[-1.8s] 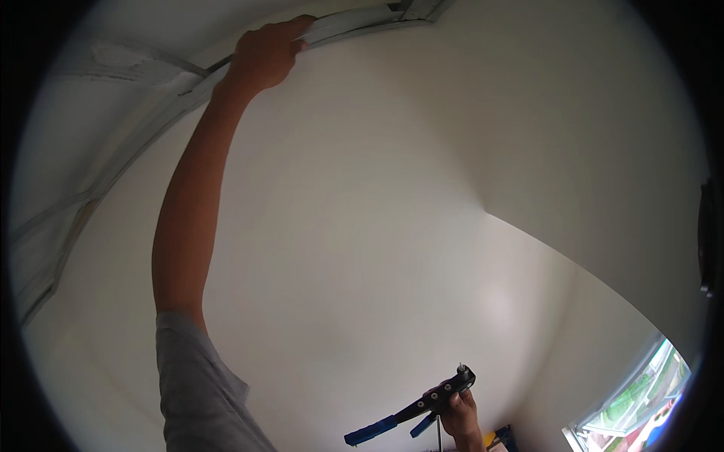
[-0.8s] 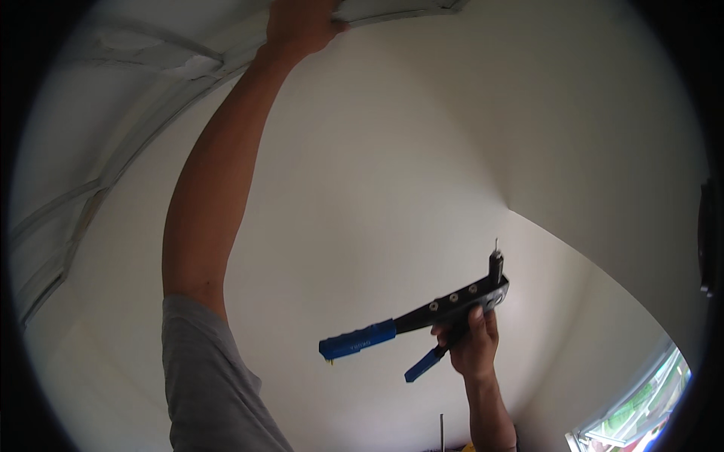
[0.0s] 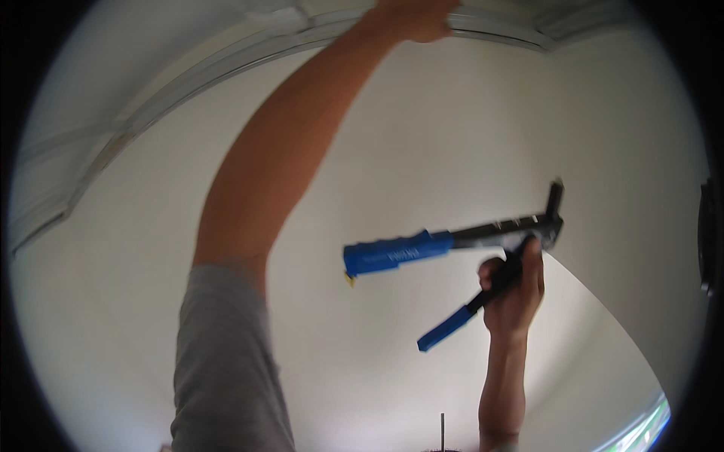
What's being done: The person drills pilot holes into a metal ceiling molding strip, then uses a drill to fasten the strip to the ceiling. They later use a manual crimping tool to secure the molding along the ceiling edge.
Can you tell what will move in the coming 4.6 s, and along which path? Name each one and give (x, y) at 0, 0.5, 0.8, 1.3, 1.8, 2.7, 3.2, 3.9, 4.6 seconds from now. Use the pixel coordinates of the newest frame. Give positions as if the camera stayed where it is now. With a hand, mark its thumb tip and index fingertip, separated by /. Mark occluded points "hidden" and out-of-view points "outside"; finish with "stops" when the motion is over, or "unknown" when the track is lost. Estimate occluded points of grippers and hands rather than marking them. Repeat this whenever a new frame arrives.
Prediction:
black hand rivet gun with blue handles: (503, 240) (502, 183) (487, 177) (503, 163) (494, 181) (522, 201) (515, 187) (523, 193) (523, 222)
left hand: (445, 28)/(441, 6) (417, 90)/(416, 52) (415, 108)/(413, 71) (417, 101)/(400, 60) (427, 125)/(419, 88) (475, 269)/(495, 175) (452, 255)/(479, 169) (447, 245)/(448, 174) (463, 249)/(480, 198)
right hand: (539, 240)/(519, 235) (532, 186)/(516, 180) (510, 179)/(495, 177) (518, 159)/(501, 161) (515, 175)/(498, 183) (540, 194)/(526, 186) (543, 176)/(523, 166) (555, 182)/(527, 174) (553, 219)/(512, 197)

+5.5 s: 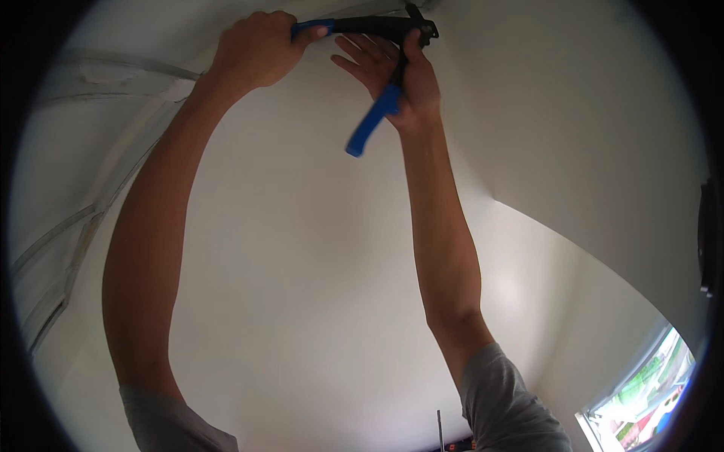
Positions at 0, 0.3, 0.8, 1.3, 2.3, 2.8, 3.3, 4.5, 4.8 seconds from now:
black hand rivet gun with blue handles: (382, 28) (375, 25) (375, 46) (371, 43) (363, 14) (358, 16) outside (433, 314) (445, 405)
left hand: (320, 31)/(279, 49) (326, 40)/(281, 52) (324, 117)/(311, 60) (346, 57)/(310, 52) (301, 102)/(291, 34) (321, 58)/(296, 29) outside/(280, 8) (416, 379)/(390, 344) (409, 434)/(411, 443)
right hand: (424, 31)/(360, 29) (405, 13)/(351, 13) (404, 23)/(359, 30) (403, 20)/(357, 25) outside/(344, 5) outside/(350, 2) outside (483, 284)/(404, 303) (460, 439)/(446, 442)

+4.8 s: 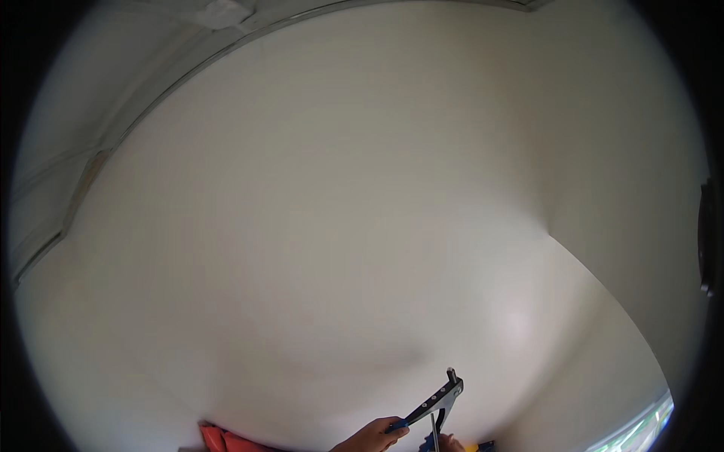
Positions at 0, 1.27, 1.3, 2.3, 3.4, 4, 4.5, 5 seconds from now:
black hand rivet gun with blue handles: (439, 402) (453, 427) (456, 428) (418, 434) (351, 327) (248, 105) stops
small silver blind rivet: hidden hidden hidden (381, 392) (338, 252) hidden hidden hidden
left hand: (404, 423)/(402, 431) (421, 429)/(418, 410) (416, 433)/(416, 413) (384, 394)/(386, 388) (305, 370)/(295, 299) (207, 129)/(208, 120) (205, 120)/(206, 118) (204, 123)/(204, 122)
right hand: (442, 437)/(429, 436) (458, 451)/outside (459, 451)/outside outside (363, 390)/(343, 384) (258, 186)/(243, 196) (250, 177)/(238, 193) (251, 182)/(240, 198)

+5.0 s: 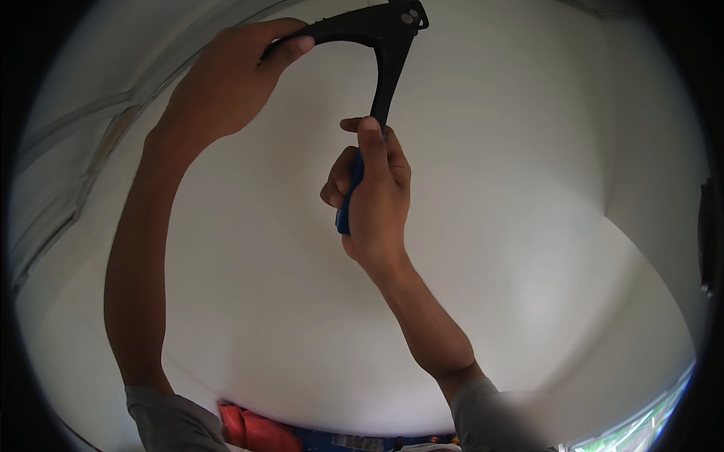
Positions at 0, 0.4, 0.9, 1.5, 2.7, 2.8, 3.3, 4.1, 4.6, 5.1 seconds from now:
black hand rivet gun with blue handles: (368, 29) (372, 30) (381, 26) (378, 24) (381, 56) (383, 61) (358, 80) (355, 96) (342, 40) (410, 99)
left hand: (309, 41)/(294, 48) (313, 39)/(296, 44) (319, 37)/(300, 47) (315, 30)/(296, 42) (331, 58)/(302, 73) (340, 66)/(313, 78) (315, 165)/(278, 86) (323, 125)/(300, 102) (291, 55)/(256, 66) (343, 180)/(331, 103)
right hand: (374, 111)/(342, 135) (376, 112)/(344, 135) (387, 111)/(352, 133) (382, 110)/(349, 130) (412, 94)/(339, 76) (407, 81)/(343, 59) (377, 84)/(341, 61) (365, 67)/(346, 74) (351, 46)/(316, 30) (432, 91)/(394, 84)

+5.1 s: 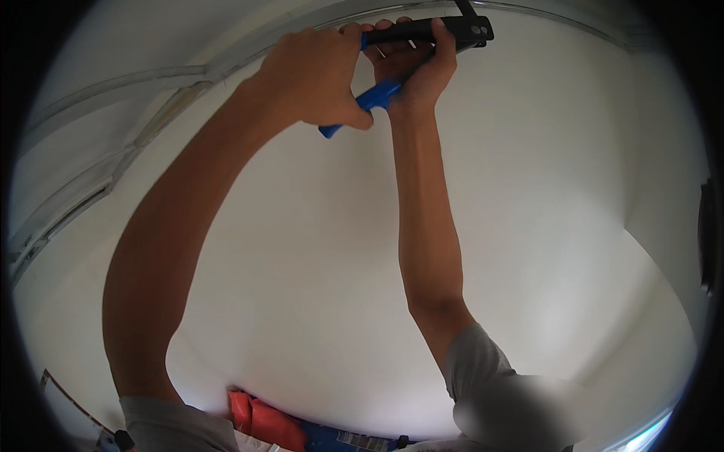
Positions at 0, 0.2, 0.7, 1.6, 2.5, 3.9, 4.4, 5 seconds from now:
black hand rivet gun with blue handles: (419, 34) (445, 60) (403, 75) (428, 96) (448, 86) (426, 161) (439, 365) (424, 366)
left hand: (347, 122)/(336, 45) (376, 114)/(383, 54) (346, 81)/(322, 72) (377, 158)/(375, 99) (399, 90)/(369, 90) (391, 222)/(378, 176) (434, 382)/(434, 392) (428, 379)/(431, 385)
right hand: (442, 25)/(401, 21) (476, 42)/(441, 44) (411, 85)/(376, 82) (445, 90)/(419, 91) (466, 91)/(427, 78) (443, 153)/(413, 160) (445, 368)/(428, 380) (442, 365)/(434, 383)

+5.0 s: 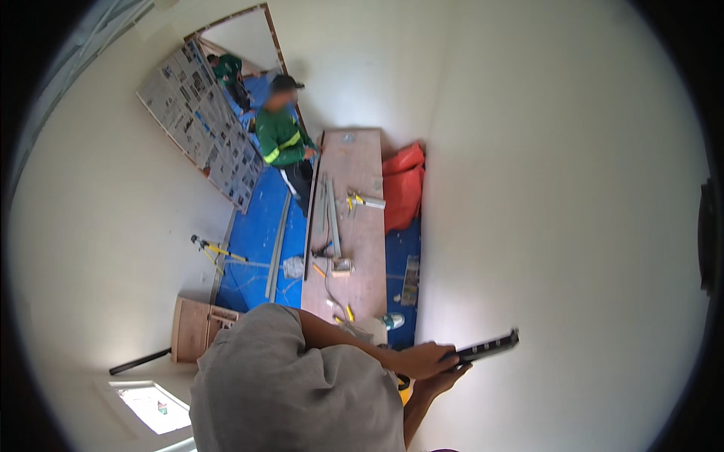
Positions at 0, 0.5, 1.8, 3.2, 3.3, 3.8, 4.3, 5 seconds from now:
black hand rivet gun with blue handles: (477, 351) (460, 333) (335, 206) (320, 155) (344, 167) (429, 221) (393, 193) (350, 174)
left hand: (456, 362)/(450, 362) (444, 343)/(435, 346) (333, 218)/(340, 230) (328, 165)/(337, 174) (341, 175)/(341, 182) (327, 283)/(324, 292) (375, 313)/(386, 324) (394, 297)/(408, 307)
right hand: (476, 371)/(454, 360) (465, 345)/(442, 338) (355, 211)/(343, 226) (346, 155)/(353, 155) (366, 163)/(374, 164) (441, 224)/(440, 224) (398, 193)/(403, 193) (364, 177)/(367, 174)

